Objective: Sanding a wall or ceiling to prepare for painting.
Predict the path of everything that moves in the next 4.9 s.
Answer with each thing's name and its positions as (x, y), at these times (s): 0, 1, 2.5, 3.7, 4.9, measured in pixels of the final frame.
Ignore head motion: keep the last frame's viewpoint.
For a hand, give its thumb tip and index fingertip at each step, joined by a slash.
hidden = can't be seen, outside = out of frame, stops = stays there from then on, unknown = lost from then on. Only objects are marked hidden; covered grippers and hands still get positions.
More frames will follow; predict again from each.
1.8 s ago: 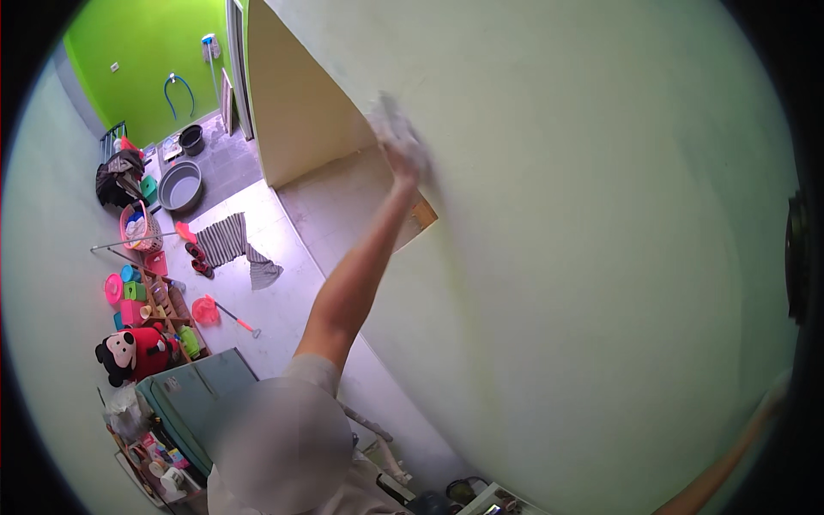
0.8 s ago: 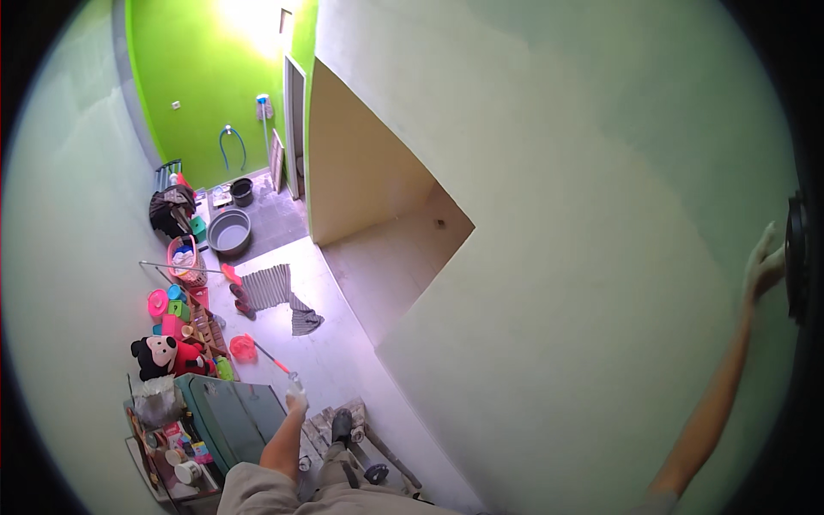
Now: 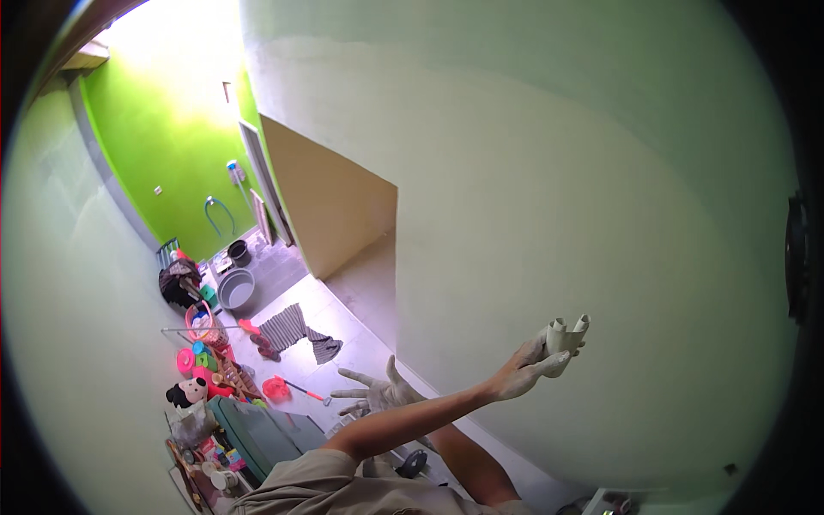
folded dusty sandpaper: (564, 337) (550, 369) (543, 106) (499, 135) (459, 127)
left hand: (564, 352)/(572, 333) (564, 377)/(567, 357) (383, 386)/(385, 389) (369, 358)/(372, 361) (362, 348)/(365, 350)
right hand: (397, 353)/(344, 371) (436, 382)/(404, 384) (538, 111)/(531, 91) (511, 138)/(495, 118) (463, 141)/(445, 125)

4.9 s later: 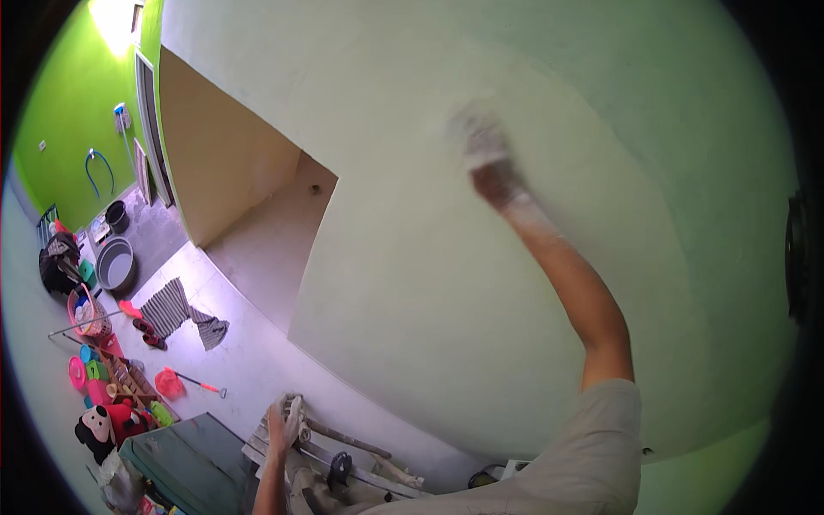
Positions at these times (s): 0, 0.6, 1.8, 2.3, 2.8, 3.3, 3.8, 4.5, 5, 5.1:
folded dusty sandpaper: (474, 129) (406, 193) (375, 146) (348, 188) (339, 219) (362, 232) (399, 235) (502, 208) (470, 200) (408, 226)
left hand: (295, 397)/(296, 396) (274, 399)/(276, 398) (251, 382)/(253, 380) (237, 374)/(239, 373) (245, 375)/(247, 373) (251, 369)/(252, 368) (261, 370)/(264, 370) (315, 286)/(313, 279) (359, 186)/(385, 137) (349, 191)/(377, 143)
right hand: (470, 148)/(456, 119) (417, 194)/(403, 173) (370, 165)/(357, 140) (353, 201)/(340, 181) (350, 217)/(337, 198) (376, 232)/(366, 211) (412, 244)/(398, 222) (476, 225)/(476, 199) (453, 215)/(451, 190) (422, 229)/(408, 207)

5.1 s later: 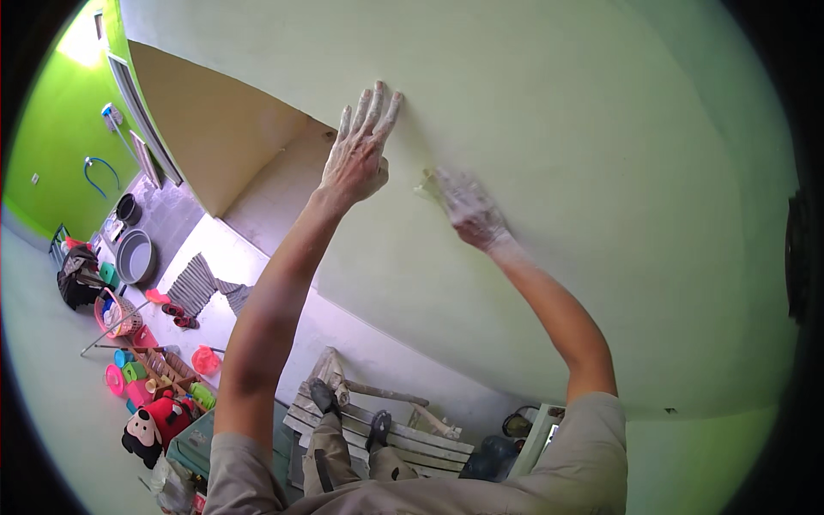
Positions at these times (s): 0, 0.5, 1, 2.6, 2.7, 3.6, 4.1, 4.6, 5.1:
folded dusty sandpaper: (440, 188) (402, 151) (426, 89) (413, 171) (391, 187) (442, 213) (402, 165) (367, 153) (372, 122)
left hand: (363, 155)/(392, 93) (337, 301)/(335, 253) (317, 347)/(297, 304) (302, 350)/(284, 316) (300, 351)/(281, 316) (313, 363)/(293, 330) (324, 374)/(306, 340) unknown
right hand: (457, 190)/(439, 165) (428, 147)/(407, 121) (421, 101)/(405, 73) (426, 180)/(414, 156) (419, 184)/(405, 160) (463, 220)/(445, 192) (415, 168)/(395, 139) (380, 154)/(356, 128) (381, 136)/(353, 110)

